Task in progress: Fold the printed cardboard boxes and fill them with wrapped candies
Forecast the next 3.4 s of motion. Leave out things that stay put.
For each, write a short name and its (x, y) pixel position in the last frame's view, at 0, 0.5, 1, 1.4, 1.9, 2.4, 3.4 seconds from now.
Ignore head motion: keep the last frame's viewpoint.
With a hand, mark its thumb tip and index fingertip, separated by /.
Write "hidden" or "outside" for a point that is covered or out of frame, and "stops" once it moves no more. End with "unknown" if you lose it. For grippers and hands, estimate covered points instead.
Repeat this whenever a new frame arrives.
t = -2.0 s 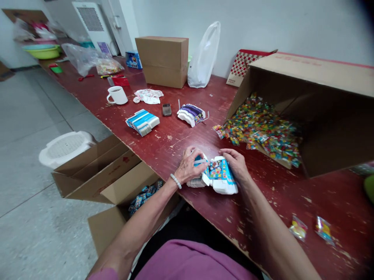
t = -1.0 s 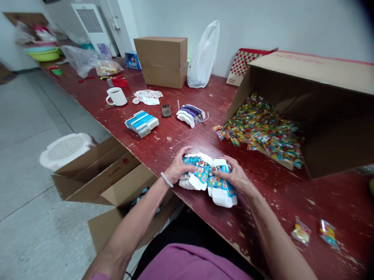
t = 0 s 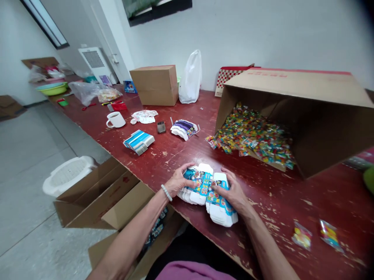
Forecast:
stack of flat blue printed cartons: (196, 184) (198, 184) (162, 149) (171, 153) (171, 155) stops
stack of flat blue printed cartons: (221, 201) (221, 200) (222, 203) (223, 205) (223, 204) (221, 201) (208, 185)
white binding strip: hidden hidden hidden (220, 188) (222, 190) (220, 192) (181, 155)
left hand: (198, 186)/(195, 165) (205, 188)/(200, 167) (167, 150)/(164, 144) (175, 157)/(177, 145) (179, 158)/(175, 140) (189, 163)/(185, 144) (174, 153)/(174, 153)

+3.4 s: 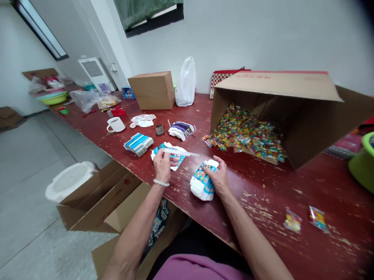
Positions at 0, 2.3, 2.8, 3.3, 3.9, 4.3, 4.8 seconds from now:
stack of flat blue printed cartons: (204, 180) (205, 165) (204, 167) (207, 169) (205, 170) stops
left hand: (170, 151)/(171, 152) (209, 179)/(200, 162) (206, 183)/(209, 165) (216, 185)/(211, 169) (217, 186)/(209, 171) (215, 186)/(210, 172) unknown

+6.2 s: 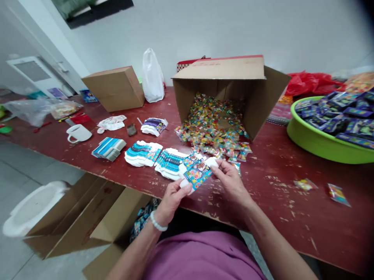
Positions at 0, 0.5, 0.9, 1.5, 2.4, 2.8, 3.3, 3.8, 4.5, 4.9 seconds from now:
small blue printed candy box: (199, 174) (198, 207) (191, 201) (195, 203) (190, 210) (193, 210) (193, 225) (169, 249) (196, 202) (191, 201)
wrapped candy packet: (236, 167) (236, 167) (236, 167) (236, 167) (236, 167) (236, 167) (236, 167) (236, 172) (199, 195) hidden
left hand: (190, 184)/(196, 179) (202, 226)/(214, 216) (204, 209)/(205, 205) (194, 198)/(191, 186) (186, 183)/(200, 185) (188, 185)/(207, 201) (197, 198)/(198, 190) (168, 254)/(174, 244) (202, 208)/(202, 195) (186, 184)/(197, 186)
right hand: (211, 166)/(208, 164) (203, 189)/(198, 171) (196, 197)/(192, 200) (198, 192)/(198, 187) (196, 193)/(196, 199) (196, 191)/(196, 195) (202, 192)/(200, 188) (231, 169)/(235, 166) (203, 190)/(204, 191) (203, 193)/(200, 191)

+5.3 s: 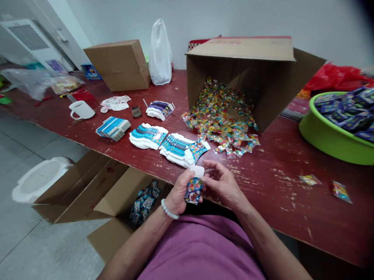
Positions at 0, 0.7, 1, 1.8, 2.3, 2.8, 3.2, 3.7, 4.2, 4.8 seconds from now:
small blue printed candy box: (198, 149) (198, 149) (198, 149) (198, 149) (197, 150) (196, 155) (195, 185) (196, 183) (198, 186) (194, 183)
left hand: (195, 171)/(203, 171) (194, 173)/(204, 169) (193, 170)/(207, 172) (187, 171)/(193, 169) (136, 183)/(135, 180) (173, 162)/(171, 152) (197, 191)/(211, 194) (202, 189)/(214, 189) (201, 181)/(205, 204) (209, 189)/(206, 190)
right hand: (201, 178)/(201, 168) (198, 181)/(196, 182) (198, 179)/(195, 179) (187, 200)/(185, 173) (200, 150)/(205, 139) (209, 148)/(209, 150) (202, 164)/(198, 163) (203, 171)/(201, 165) (202, 182)/(202, 180) (201, 178)/(202, 167)

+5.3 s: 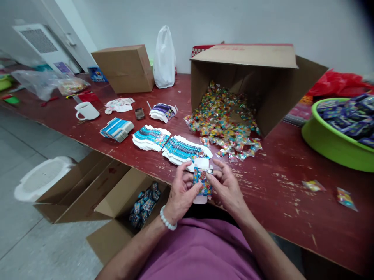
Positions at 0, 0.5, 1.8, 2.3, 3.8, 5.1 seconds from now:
small blue printed candy box: (202, 182) (203, 191) (204, 192) (201, 192) (211, 208) (200, 189)
left hand: (203, 184)/(193, 164) (203, 181)/(201, 176) (201, 174)/(215, 180) (200, 173)/(210, 174) (214, 212)/(217, 200) (200, 174)/(206, 174)
right hand: (208, 174)/(211, 161) (209, 175)/(210, 176) (208, 178)/(209, 180) (203, 185)/(204, 187) (221, 180)/(214, 179) (206, 181)/(207, 170)

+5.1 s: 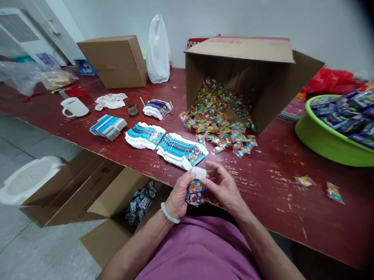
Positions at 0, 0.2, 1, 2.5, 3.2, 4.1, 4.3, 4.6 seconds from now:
small blue printed candy box: (195, 189) (197, 190) (195, 192) (135, 186) hidden hidden hidden hidden
small blue printed candy box: hidden hidden hidden (196, 156) (198, 158) (204, 182) (201, 180) (201, 179)
left hand: (196, 173)/(201, 173) (193, 169)/(203, 169) (195, 169)/(205, 170) (140, 182)/(136, 176) (180, 164)/(183, 154) (210, 197)/(218, 190) (210, 197)/(216, 187) (217, 193)/(218, 190)
right hand: (201, 180)/(203, 169) (206, 179)/(204, 181) (200, 179)/(202, 182) (195, 157)/(204, 141) (208, 152)/(212, 152) (213, 161)/(210, 157) (212, 171)/(208, 159) (207, 181)/(203, 169)

